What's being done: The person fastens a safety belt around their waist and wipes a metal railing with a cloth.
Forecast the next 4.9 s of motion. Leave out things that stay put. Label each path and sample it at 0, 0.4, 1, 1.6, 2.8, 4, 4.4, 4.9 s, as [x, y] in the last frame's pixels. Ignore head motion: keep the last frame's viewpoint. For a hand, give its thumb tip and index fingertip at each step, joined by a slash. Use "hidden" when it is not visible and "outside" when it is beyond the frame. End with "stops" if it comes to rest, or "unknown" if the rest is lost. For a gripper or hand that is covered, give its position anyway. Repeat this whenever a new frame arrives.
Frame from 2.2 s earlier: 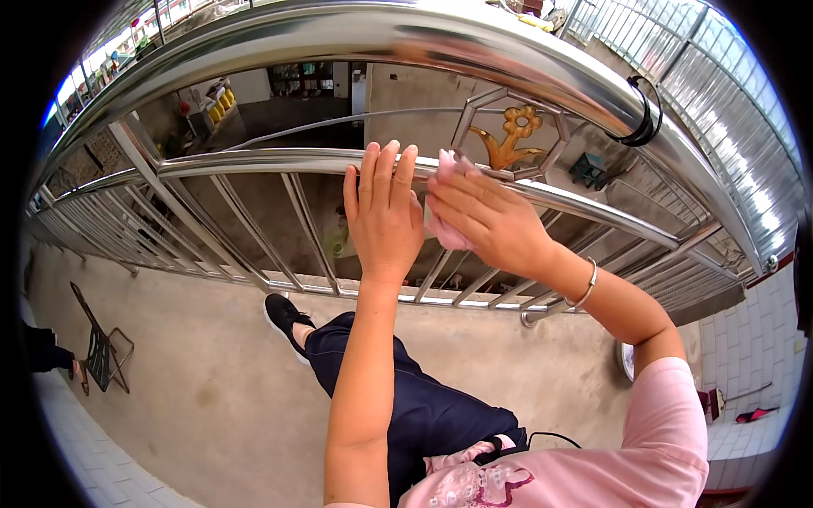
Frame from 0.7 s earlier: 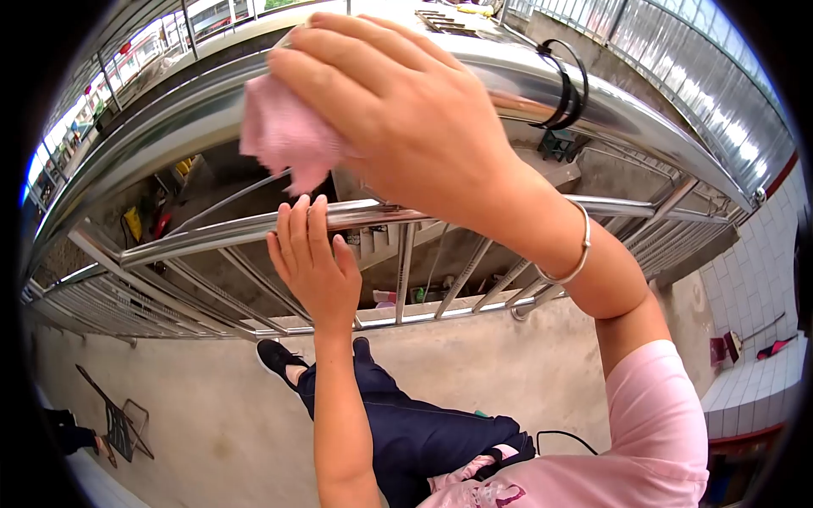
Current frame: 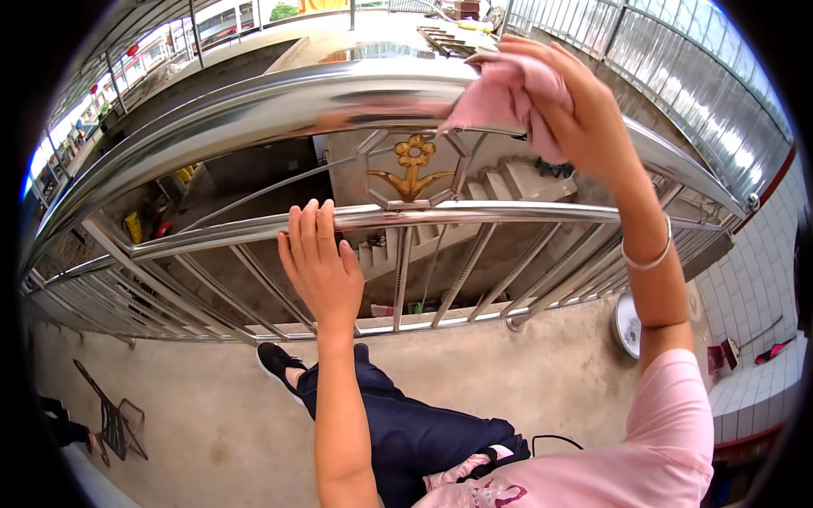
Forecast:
pink cloth: [511, 99] [487, 202] [493, 184] hidden hidden hidden [504, 182] [505, 178]
left hand: [338, 238]/[327, 198] [341, 242]/[328, 199] outside [220, 502]/[339, 475] outside outside [128, 427]/[172, 451] [128, 437]/[185, 480]
right hand: [526, 86]/[502, 47] [513, 215]/[495, 179] [507, 174]/[502, 173] [486, 193]/[484, 180] [483, 208]/[482, 198] [509, 179]/[509, 171] [517, 184]/[516, 170] [517, 179]/[518, 166]

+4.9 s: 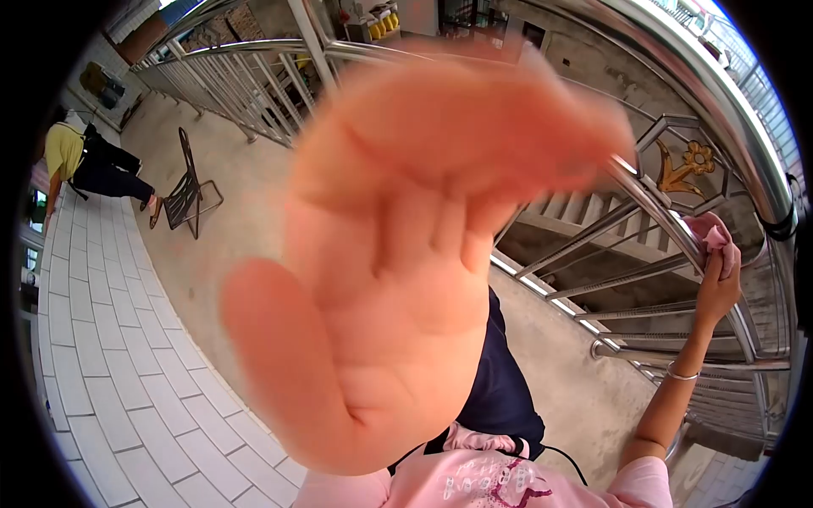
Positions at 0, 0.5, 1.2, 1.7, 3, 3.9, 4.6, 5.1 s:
pink cloth: [711, 235] [711, 237] [676, 239] [747, 334] [559, 245] [589, 253] [514, 201] [500, 260]
left hand: [253, 187]/[369, 347] outside [594, 137]/[596, 117] [594, 141]/[593, 127] [526, 192]/[514, 133] [474, 200]/[446, 158] [435, 207]/[410, 173] [441, 218]/[429, 187]
right hand: [720, 245]/[724, 234] [719, 245]/[722, 235] [673, 252]/[698, 223] [744, 326]/[754, 316] [556, 254]/[565, 229] [580, 258]/[589, 229] [514, 201]/[518, 192] [491, 263]/[494, 257]

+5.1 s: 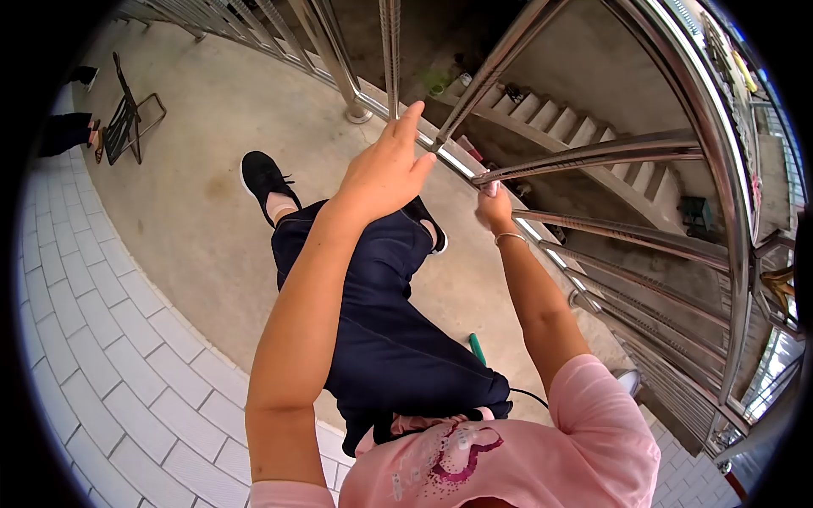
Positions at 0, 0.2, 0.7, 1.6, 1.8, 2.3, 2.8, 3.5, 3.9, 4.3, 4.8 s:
pink cloth: [489, 188] [494, 187] [621, 190] [708, 292] [713, 366] [702, 293] [685, 266] [721, 344] [719, 310] [759, 341] [711, 283]
left hand: [426, 152]/[412, 101] [431, 158]/[419, 104] [430, 123]/[403, 68] [590, 172]/[601, 79] [615, 174]/[626, 94] [644, 153]/[616, 122] [637, 148]/[616, 125] [641, 152]/[620, 129] [631, 150]/[614, 125] stops
right hand: [478, 191]/[482, 182] [496, 178]/[497, 160] [596, 207]/[640, 159] [688, 322]/[724, 308] [696, 362]/[730, 368] [687, 292]/[728, 293] [679, 272]/[712, 259] [709, 329]/[745, 330] [700, 295]/[744, 300] [741, 328]/[782, 343] [696, 282]/[725, 285]

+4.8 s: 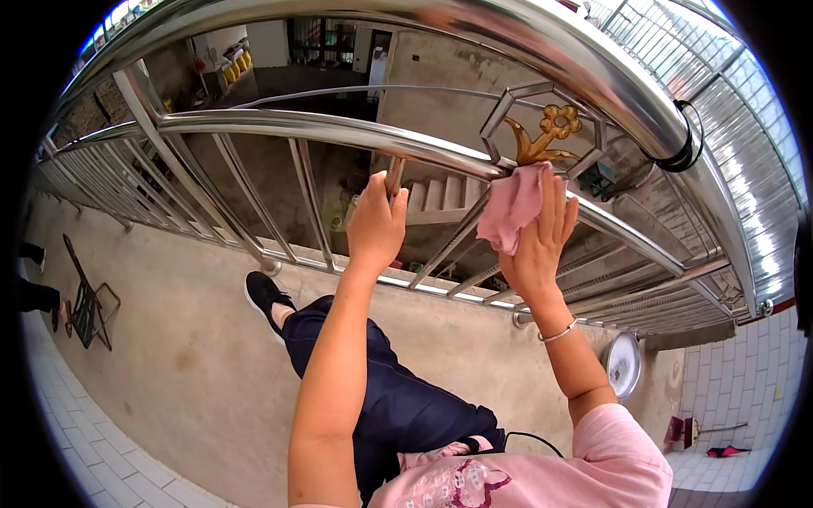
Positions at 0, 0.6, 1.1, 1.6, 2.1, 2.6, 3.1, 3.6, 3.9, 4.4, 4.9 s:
pink cloth: [512, 207] [529, 173] [526, 176] [529, 176] [528, 174] [576, 225] [554, 164] [542, 173] [546, 157] [552, 157] [560, 140]
left hand: [404, 188]/[390, 179] [402, 187]/[388, 179] [401, 188]/[388, 179] [402, 185]/[389, 185] [402, 188]/[389, 180] [400, 187]/[390, 184] [401, 186]/[390, 187] [462, 174]/[455, 139] [489, 164]/[470, 142] stops
right hand: [504, 217]/[521, 197] [508, 188]/[538, 157] [507, 193]/[538, 156] [509, 185]/[530, 165] [517, 187]/[534, 166] [576, 233]/[589, 193] [539, 165]/[547, 151] [519, 168]/[536, 154] [516, 140]/[537, 125] [532, 148]/[558, 123] [545, 128]/[569, 113]

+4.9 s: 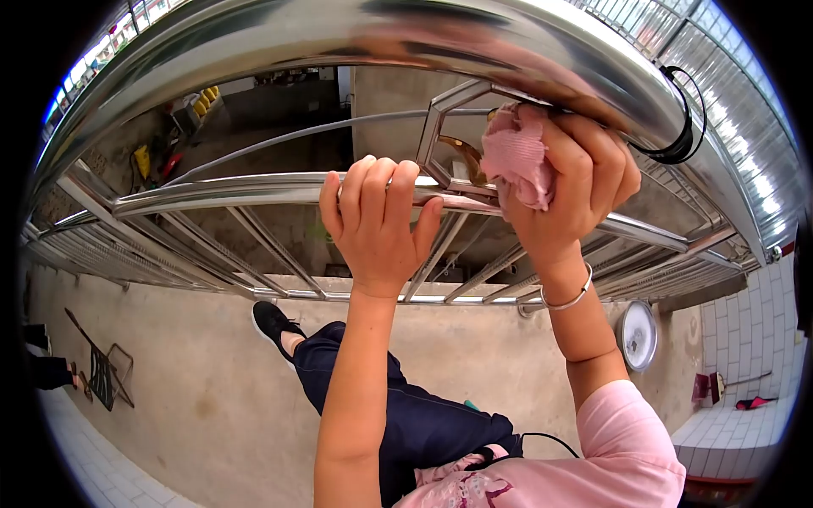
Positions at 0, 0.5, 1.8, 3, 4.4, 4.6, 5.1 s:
pink cloth: [517, 152] [515, 156] [422, 200] [498, 139] [505, 147] [507, 152] [490, 162]
left hand: [439, 189]/[410, 165] [433, 191]/[410, 165] [401, 185]/[380, 147] [509, 132]/[459, 89] [529, 125]/[514, 97] [515, 114]/[502, 88] [483, 114]/[472, 84]
right hand: [496, 138]/[522, 116] [504, 136]/[524, 111] [579, 154]/[570, 156] [549, 189]/[510, 139] [557, 201]/[503, 132] [563, 186]/[509, 113] [581, 185]/[515, 108]

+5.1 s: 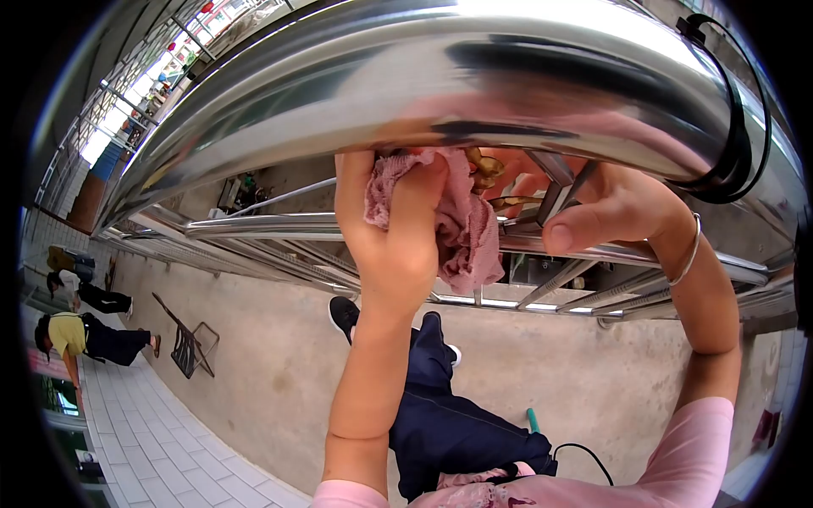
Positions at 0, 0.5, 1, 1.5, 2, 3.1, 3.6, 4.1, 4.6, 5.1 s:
pink cloth: [445, 213] [453, 209] [440, 221] [440, 228] [367, 263] [368, 292] [456, 291] [488, 321] [484, 242] [723, 278]
left hand: [427, 158]/[416, 120] [470, 148]/[433, 108] [450, 191]/[417, 119] [444, 196]/[382, 123] [330, 235]/[341, 217] [442, 229]/[418, 227] [415, 251]/[436, 248] [424, 284]/[477, 286] [410, 264]/[434, 268] [413, 271]/[431, 273]
right hand: [550, 242]/[473, 138] [545, 232]/[476, 136] [542, 250]/[489, 157] [534, 222]/[497, 181] [517, 215]/[491, 187] [575, 180]/[558, 165] [552, 209]/[545, 145] [496, 327]/[481, 310] [482, 222]/[456, 212] [736, 263]/[743, 253]

